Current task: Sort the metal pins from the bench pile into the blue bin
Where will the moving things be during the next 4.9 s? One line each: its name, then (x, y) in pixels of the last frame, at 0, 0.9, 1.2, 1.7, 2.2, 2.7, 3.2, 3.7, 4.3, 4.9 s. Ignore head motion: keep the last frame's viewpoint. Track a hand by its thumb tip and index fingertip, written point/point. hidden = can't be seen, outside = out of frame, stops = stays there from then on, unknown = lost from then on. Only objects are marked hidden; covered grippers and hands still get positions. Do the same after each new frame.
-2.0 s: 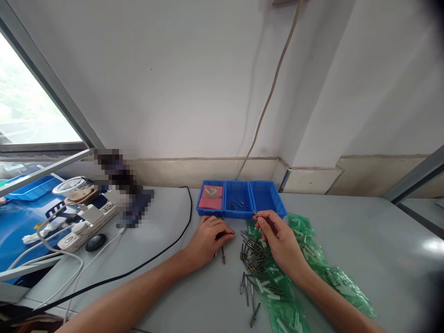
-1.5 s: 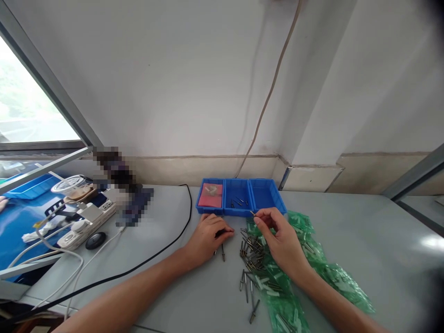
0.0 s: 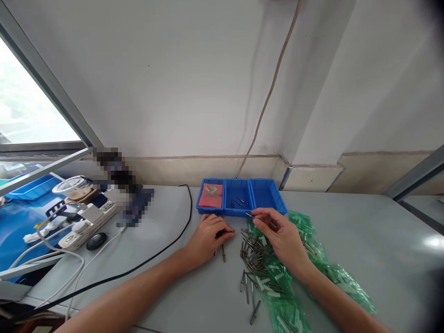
metal pin: (250, 216) (262, 211) (257, 213) (255, 213) (255, 213) (256, 210) (253, 218) (239, 237) (243, 232) (241, 233)
right hand: (255, 218)/(253, 216) (263, 212)/(257, 214) (259, 215)/(258, 218) (259, 215)/(260, 225) (256, 216)/(257, 220) (257, 211)/(258, 221) (254, 215)/(249, 215) (242, 237)/(242, 242) (247, 232)/(249, 239) (247, 232)/(246, 239)

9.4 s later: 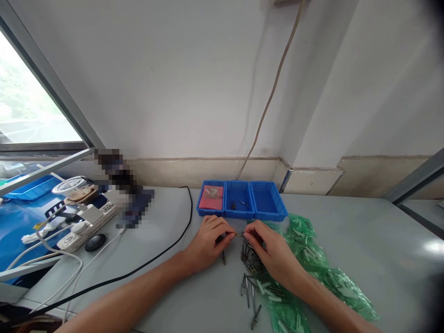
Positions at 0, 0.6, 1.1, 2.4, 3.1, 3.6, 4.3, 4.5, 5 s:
metal pin: (240, 234) (239, 233) (238, 234) (252, 217) stops
left hand: (233, 234)/(234, 237) (232, 233)/(234, 237) (231, 232)/(236, 236) (243, 252)/(229, 224) (232, 238)/(222, 228) (232, 240)/(228, 237) (231, 235)/(231, 235) (231, 236)/(231, 235) (227, 239)/(230, 234)
right hand: (249, 233)/(248, 239) (248, 234)/(240, 237) (248, 234)/(241, 237) (258, 221)/(252, 224) stops

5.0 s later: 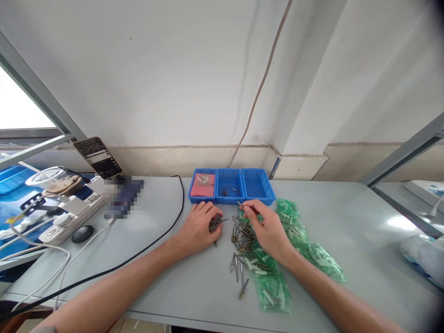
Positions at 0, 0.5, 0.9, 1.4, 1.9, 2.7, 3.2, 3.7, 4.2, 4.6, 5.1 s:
metal pin: (223, 220) (224, 220) (224, 221) (223, 228) (229, 234) stops
left hand: (218, 223)/(221, 219) (214, 219)/(220, 219) (215, 216)/(219, 215) (215, 213)/(219, 214) (218, 215)/(223, 218) (217, 219)/(222, 219) (216, 220)/(222, 217) (219, 221)/(224, 220) (219, 221)/(225, 221) (219, 221)/(224, 221) (223, 224)/(225, 223)

